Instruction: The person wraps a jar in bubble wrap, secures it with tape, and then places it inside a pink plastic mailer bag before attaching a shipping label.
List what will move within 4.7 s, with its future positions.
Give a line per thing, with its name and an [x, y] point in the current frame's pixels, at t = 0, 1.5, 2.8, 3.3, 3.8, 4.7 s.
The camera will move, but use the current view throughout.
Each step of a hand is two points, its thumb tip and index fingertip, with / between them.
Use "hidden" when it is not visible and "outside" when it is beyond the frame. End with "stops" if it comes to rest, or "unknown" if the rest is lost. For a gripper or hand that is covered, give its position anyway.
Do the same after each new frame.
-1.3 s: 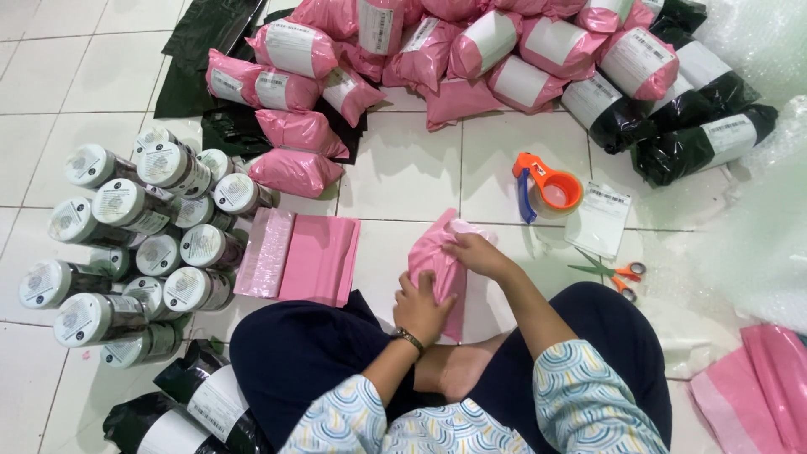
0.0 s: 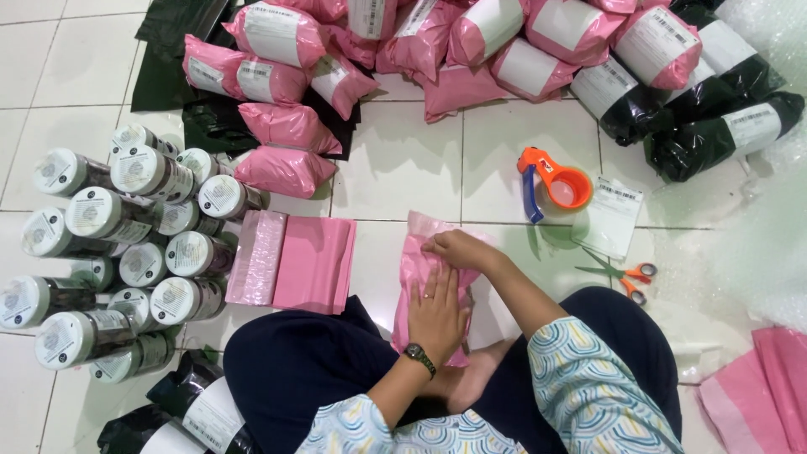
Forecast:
filled pink plastic mailer bag: [429, 280] [437, 298] [436, 282] [436, 293] stops
left hand: [470, 307]/[455, 269] [406, 232]/[411, 234] [387, 230]/[399, 236] [390, 238]/[396, 240] [388, 241]/[392, 242] [474, 319]/[444, 282]
right hand: [416, 245]/[435, 257] [410, 236]/[406, 228] [743, 212]/[720, 200] [412, 285]/[417, 243] [418, 269]/[427, 269] [429, 238]/[444, 236]

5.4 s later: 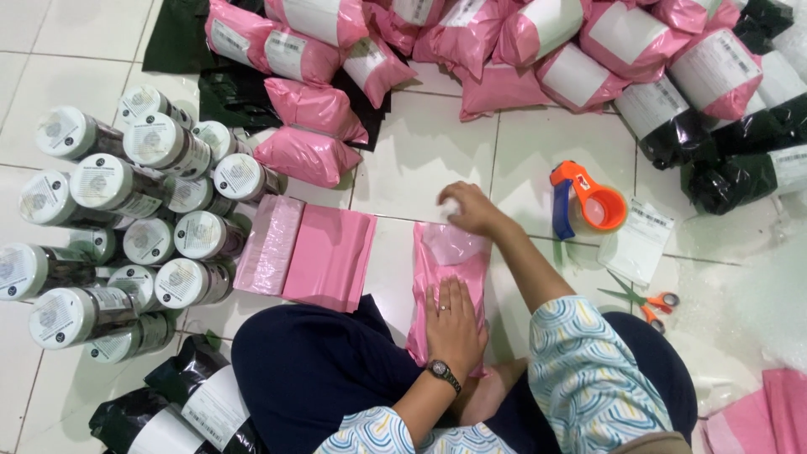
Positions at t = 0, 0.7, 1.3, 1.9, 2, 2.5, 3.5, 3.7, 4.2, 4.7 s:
filled pink plastic mailer bag: [449, 288] [447, 284] [448, 285] [448, 287] [447, 286] [450, 293] [467, 337] [461, 327] [458, 315] [473, 310]
left hand: [487, 322]/[464, 281] [484, 327]/[463, 281] [485, 324]/[462, 281] [483, 320]/[456, 279] [482, 320]/[455, 279] [482, 319]/[456, 282] [470, 276]/[454, 287] [427, 284]/[419, 296] [428, 281]/[420, 287] [484, 305]/[485, 265]
right hand: [452, 217]/[439, 206] [414, 206]/[410, 212] [440, 229]/[455, 217] [438, 212]/[449, 222] [431, 224]/[448, 228] [438, 245]/[441, 249] [459, 313]/[455, 312] [460, 315]/[457, 313] [458, 321]/[461, 314] [498, 279]/[488, 255]

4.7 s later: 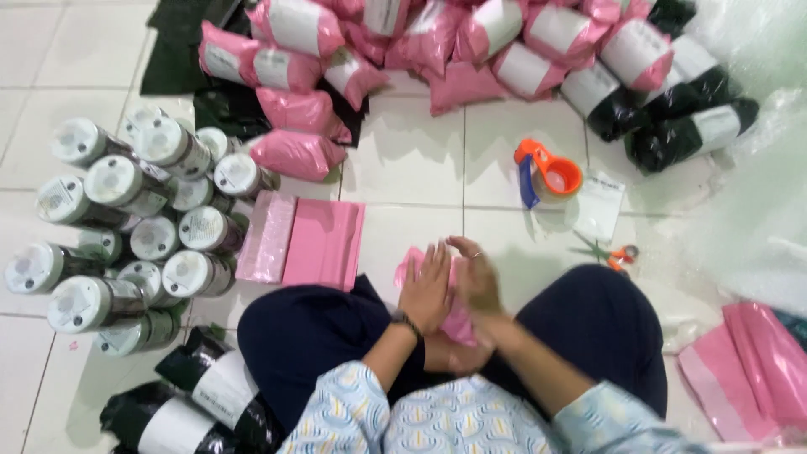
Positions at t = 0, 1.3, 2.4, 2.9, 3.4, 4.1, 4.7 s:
filled pink plastic mailer bag: [444, 293] [449, 290] [463, 273] [458, 272] [456, 276] [445, 259] [452, 263]
left hand: [454, 286]/[451, 251] [427, 265]/[428, 272] [436, 256]/[440, 240] [421, 245]/[426, 255] [442, 273]/[435, 263] [424, 270]/[429, 267] [425, 255]/[423, 260]
right hand: [464, 261]/[452, 240] [457, 266]/[469, 237] [491, 267]/[487, 273] [483, 242]/[484, 248] [480, 254]/[483, 261] [475, 265]/[478, 273] [470, 250]/[477, 257]

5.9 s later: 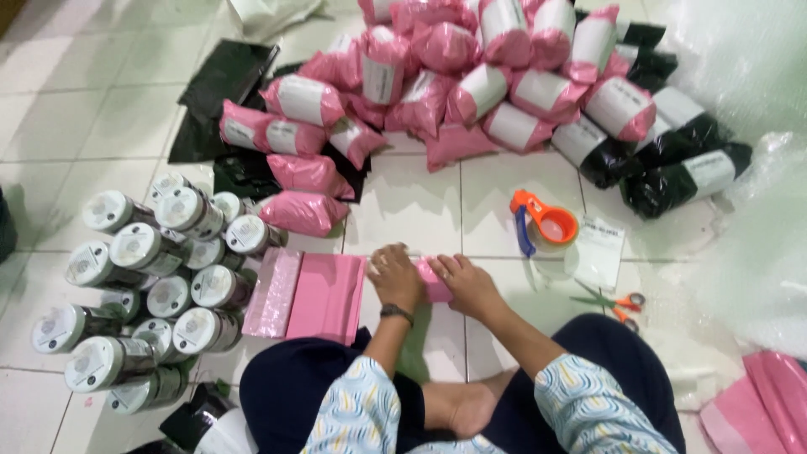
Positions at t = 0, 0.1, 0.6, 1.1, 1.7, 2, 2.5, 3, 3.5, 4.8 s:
filled pink plastic mailer bag: [431, 279] [429, 279] [447, 283] [469, 267] [473, 263] [471, 265] [468, 269] [445, 276] [432, 266] [432, 266]
white shipping label: [595, 251] [595, 251] [595, 251] [595, 251] [595, 251] [599, 227] [623, 217] [447, 256] stops
orange and blue tape dispenser: [545, 222] [545, 222] [545, 222] [545, 222] [537, 204] [531, 207] stops
left hand: [404, 260]/[397, 250] [449, 274]/[448, 262] [437, 305]/[439, 254] [440, 313]/[439, 256] [442, 313]/[439, 257] [440, 315]/[438, 259] [440, 311]/[438, 260] [446, 305]/[425, 262] [428, 282]/[428, 282] [431, 282]/[433, 282]
right hand: [454, 301]/[432, 262] [450, 292]/[437, 264] [457, 304]/[440, 264] [588, 227]/[592, 222] [553, 204]/[558, 205] [590, 239]/[627, 243] [647, 224]/[652, 225] [463, 254]/[464, 252] [467, 252]/[470, 250] [436, 284]/[433, 278]

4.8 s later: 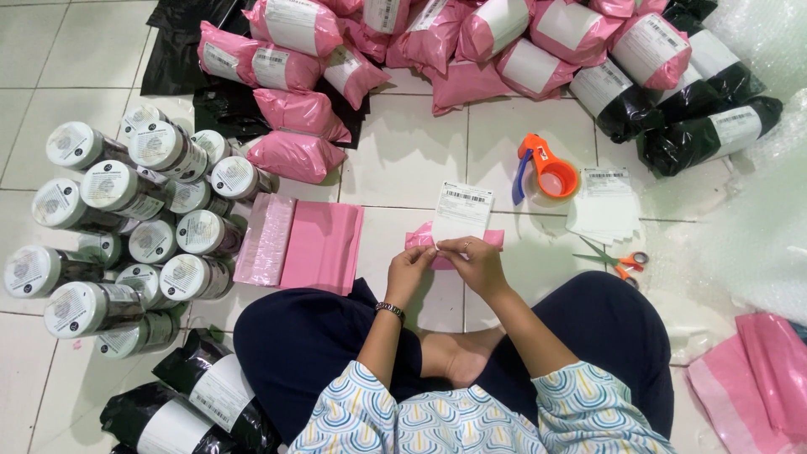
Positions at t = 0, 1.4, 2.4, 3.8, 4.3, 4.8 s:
filled pink plastic mailer bag: [451, 245] [451, 245] [451, 245] [463, 249] [457, 259] [455, 262]
white shipping label: [460, 219] [450, 221] [451, 222] [488, 195] [501, 215] [463, 249]
left hand: [435, 249]/[436, 248] [436, 253]/[438, 252] [442, 246]/[435, 247] [450, 267]/[445, 236] [445, 284]/[446, 243] [451, 285]/[442, 247]
right hand: [441, 252]/[439, 246] [433, 265]/[441, 244] [440, 253]/[444, 239] [499, 227]/[500, 208] [518, 206]/[530, 211] [449, 283]/[452, 267]

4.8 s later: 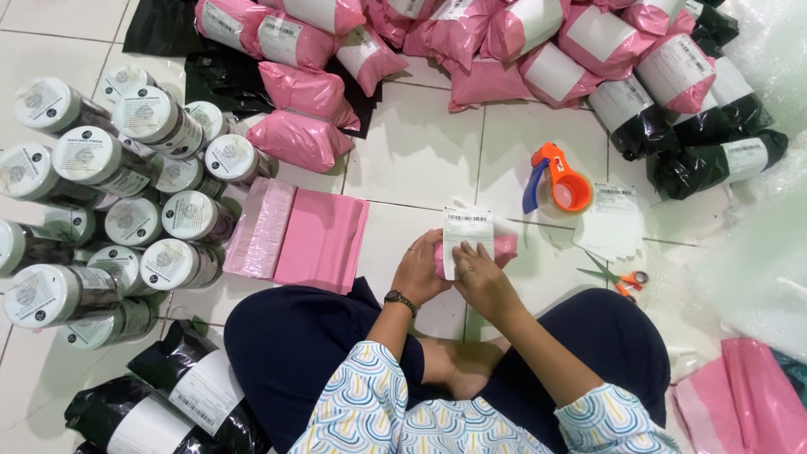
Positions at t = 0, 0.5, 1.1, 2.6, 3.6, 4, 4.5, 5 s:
filled pink plastic mailer bag: [472, 256] [472, 256] [476, 258] [476, 264] [466, 265] [469, 258] [468, 236] [474, 236]
white shipping label: [468, 242] [469, 251] [472, 248] [473, 266] [467, 266] [474, 257] [469, 227] [475, 228]
left hand: [450, 277]/[444, 238] [455, 283]/[439, 238] [452, 282]/[438, 236] [453, 294]/[481, 232] [461, 293]/[464, 239] [454, 286]/[451, 232] [448, 248]/[458, 227] [437, 211]/[448, 222]
right hand: [449, 275]/[454, 260] [453, 266]/[447, 252] [439, 268]/[429, 251] [479, 287]/[483, 236] [465, 292]/[465, 231] [481, 281]/[479, 230] [478, 248]/[487, 210] [502, 226]/[486, 211]

